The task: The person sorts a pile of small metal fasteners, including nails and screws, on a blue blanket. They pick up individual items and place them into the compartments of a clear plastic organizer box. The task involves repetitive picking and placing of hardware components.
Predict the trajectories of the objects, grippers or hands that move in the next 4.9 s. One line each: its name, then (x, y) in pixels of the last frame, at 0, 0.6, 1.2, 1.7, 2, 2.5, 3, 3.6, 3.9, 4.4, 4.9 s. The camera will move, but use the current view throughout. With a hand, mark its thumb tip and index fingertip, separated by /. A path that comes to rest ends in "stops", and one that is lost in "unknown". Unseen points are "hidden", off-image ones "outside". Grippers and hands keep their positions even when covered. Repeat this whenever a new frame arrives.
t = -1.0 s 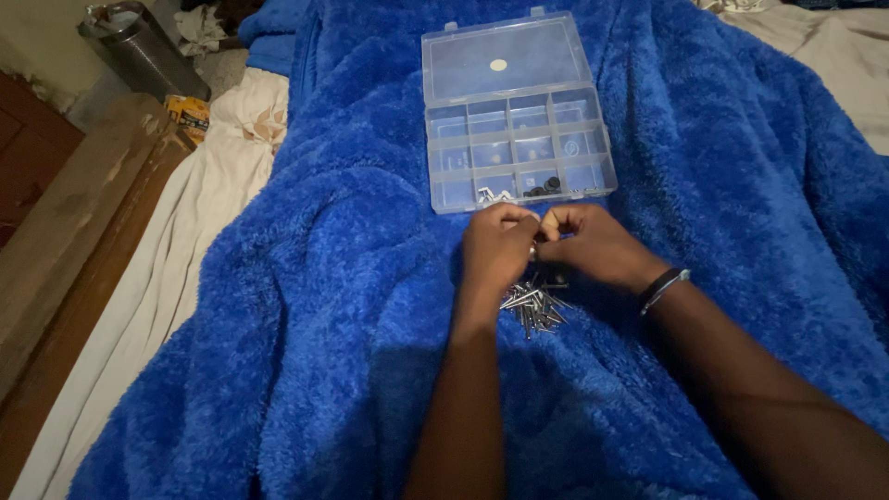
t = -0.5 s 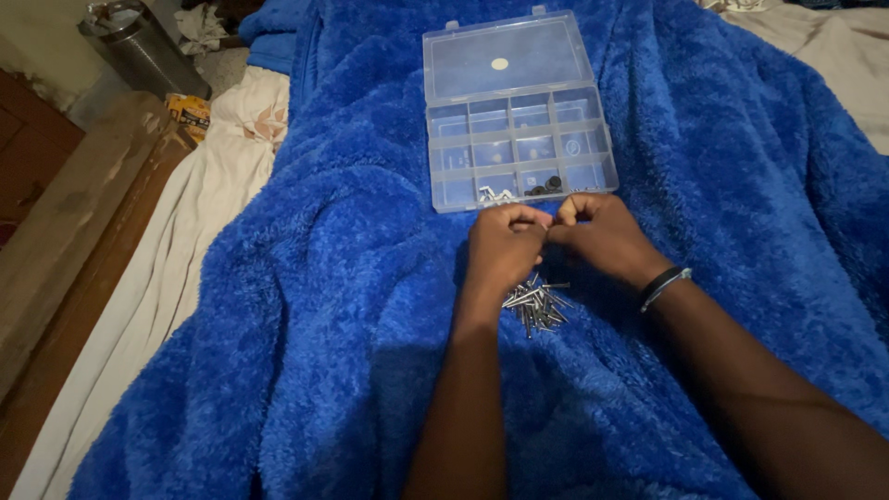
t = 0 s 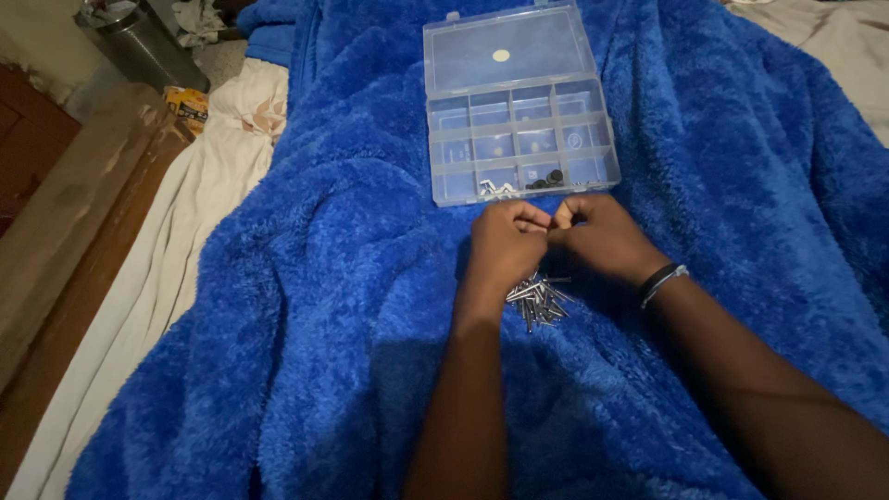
left hand: (543, 232)/(545, 222) (544, 239)/(545, 226) (541, 245)/(546, 229) (543, 250)/(542, 238) (537, 256)/(548, 249) (547, 229)/(536, 222) (535, 216)/(537, 208) (531, 215)/(535, 204) (532, 213)/(536, 204) (530, 216)/(536, 205) (533, 220)/(537, 212)
right hand: (551, 236)/(569, 240) (549, 242)/(568, 244) (551, 241)/(568, 244) (548, 250)/(563, 252) (550, 257)/(556, 257) (545, 240)/(546, 235) (542, 221)/(532, 227) (543, 220)/(538, 233) (542, 222)/(539, 233) (540, 225)/(538, 239) (541, 229)/(540, 246)

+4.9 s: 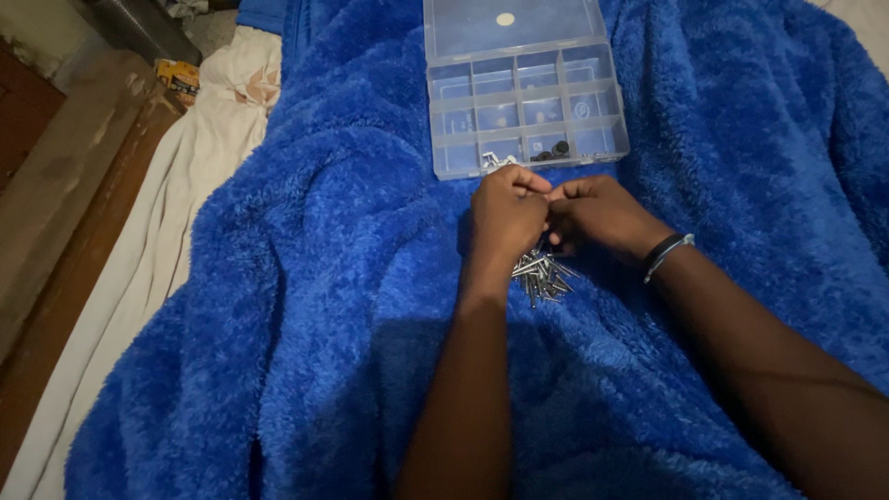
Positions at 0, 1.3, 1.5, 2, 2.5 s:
left hand: (538, 193)/(543, 185) (547, 208)/(545, 204) stops
right hand: (547, 204)/(545, 221) (553, 232)/(539, 232) stops

